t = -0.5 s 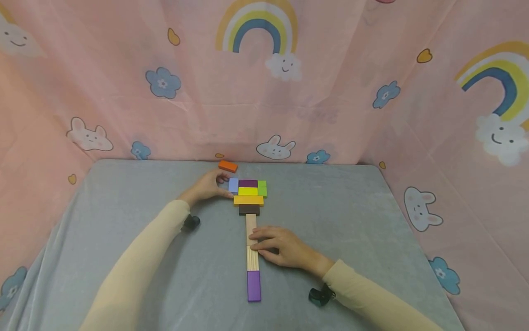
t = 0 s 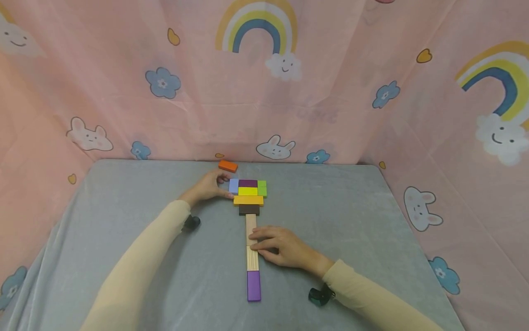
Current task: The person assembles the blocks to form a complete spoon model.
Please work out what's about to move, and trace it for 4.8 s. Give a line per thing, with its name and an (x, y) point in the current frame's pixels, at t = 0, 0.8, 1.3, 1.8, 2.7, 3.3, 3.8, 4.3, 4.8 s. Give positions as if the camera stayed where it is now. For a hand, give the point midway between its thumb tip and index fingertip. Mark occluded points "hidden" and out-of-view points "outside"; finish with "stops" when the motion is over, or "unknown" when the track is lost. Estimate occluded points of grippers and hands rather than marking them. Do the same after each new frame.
left hand: (240, 187) (241, 187) (240, 188) (240, 187) (228, 167) (230, 168) (231, 167) (232, 169) (235, 170)

